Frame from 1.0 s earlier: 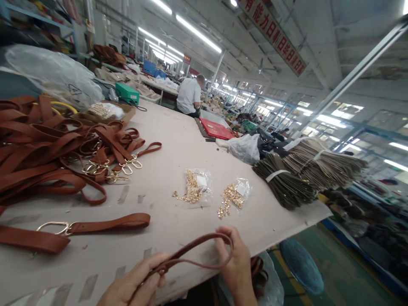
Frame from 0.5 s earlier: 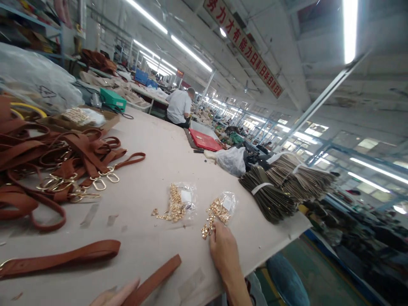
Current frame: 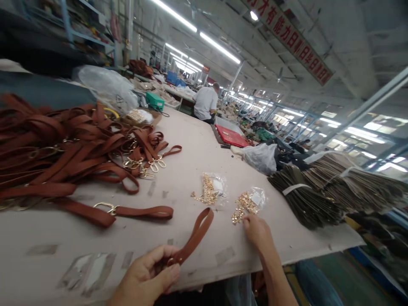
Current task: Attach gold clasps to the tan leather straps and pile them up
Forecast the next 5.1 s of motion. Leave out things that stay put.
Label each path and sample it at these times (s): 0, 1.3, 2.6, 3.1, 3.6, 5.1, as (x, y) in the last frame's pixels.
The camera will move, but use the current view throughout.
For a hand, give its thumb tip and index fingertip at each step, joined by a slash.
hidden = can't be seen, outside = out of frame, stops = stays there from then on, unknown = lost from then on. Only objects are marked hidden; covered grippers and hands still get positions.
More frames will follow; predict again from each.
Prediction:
tan leather strap with gold clasp: (193, 240) (200, 252) hidden (289, 299) hidden hidden
tan leather strap with gold clasp: (140, 212) (140, 212) (140, 212) (149, 193) (156, 177) (186, 238)
left hand: (184, 268)/(183, 263) (186, 281)/(196, 281) (168, 272)/(180, 261) unknown
right hand: (248, 221)/(244, 223) (192, 278)/(198, 272) unknown

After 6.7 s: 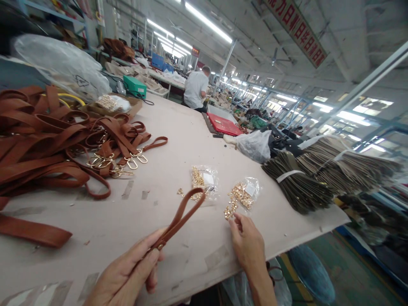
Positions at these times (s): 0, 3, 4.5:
left hand: (156, 247)/(163, 231) (2, 266)/(20, 251) (135, 279)/(145, 282)
right hand: (232, 221)/(231, 217) (189, 235)/(189, 222) outside

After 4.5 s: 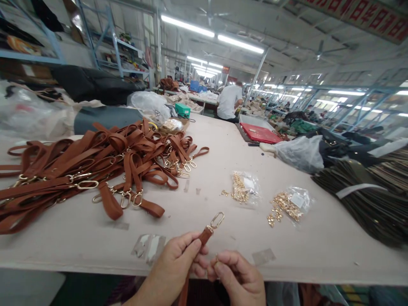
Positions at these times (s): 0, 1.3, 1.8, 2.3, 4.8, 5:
tan leather strap with gold clasp: (205, 237) (218, 237) (219, 237) (220, 237) hidden hidden
tan leather strap with gold clasp: (110, 202) (110, 202) (110, 202) (110, 202) (161, 210) (167, 214)
left hand: (208, 238)/(210, 247) (215, 239)/(219, 232) unknown
right hand: (219, 264)/(216, 264) (256, 237)/(257, 239) (275, 223)/(273, 221) (246, 245)/(247, 247) (221, 198)/(219, 192) (221, 192)/(219, 194)

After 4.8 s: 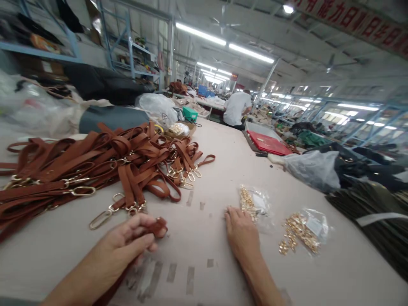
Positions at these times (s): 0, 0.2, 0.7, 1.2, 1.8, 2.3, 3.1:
tan leather strap with gold clasp: (155, 229) (157, 233) (178, 253) (195, 299) outside outside (220, 270)
left hand: (147, 236)/(145, 228) (164, 243)/(169, 231) (185, 261)/(192, 252) (205, 289)/(216, 286) (201, 298)/(212, 294) (207, 296)/(221, 280) (219, 276)/(220, 279)
right hand: (224, 216)/(222, 209) (224, 209)/(221, 210) (227, 224)/(223, 221) (209, 290)/(212, 287) outside/(207, 304) (250, 285)/(252, 279) (275, 252)/(273, 251)

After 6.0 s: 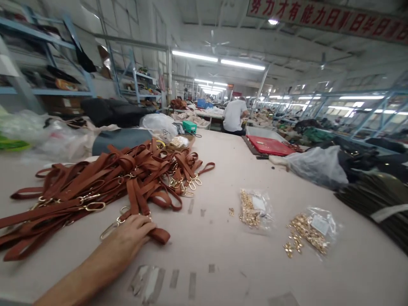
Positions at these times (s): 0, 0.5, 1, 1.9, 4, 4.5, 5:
tan leather strap with gold clasp: (157, 234) (166, 246) (177, 262) hidden hidden hidden (197, 272)
tan leather strap with gold clasp: (133, 198) (133, 209) (135, 224) stops
tan leather strap with gold clasp: (142, 199) (154, 209) (170, 221) stops
clear bag of gold rivets: (256, 209) (256, 209) (254, 208) (254, 202) stops

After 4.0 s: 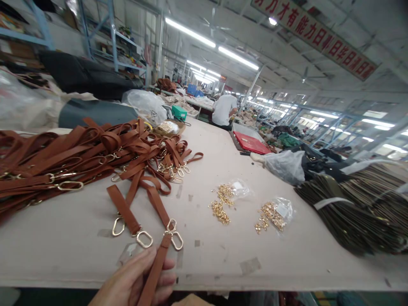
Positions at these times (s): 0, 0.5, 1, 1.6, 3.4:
tan leather strap with gold clasp: hidden hidden (185, 248) (202, 252) (210, 251)

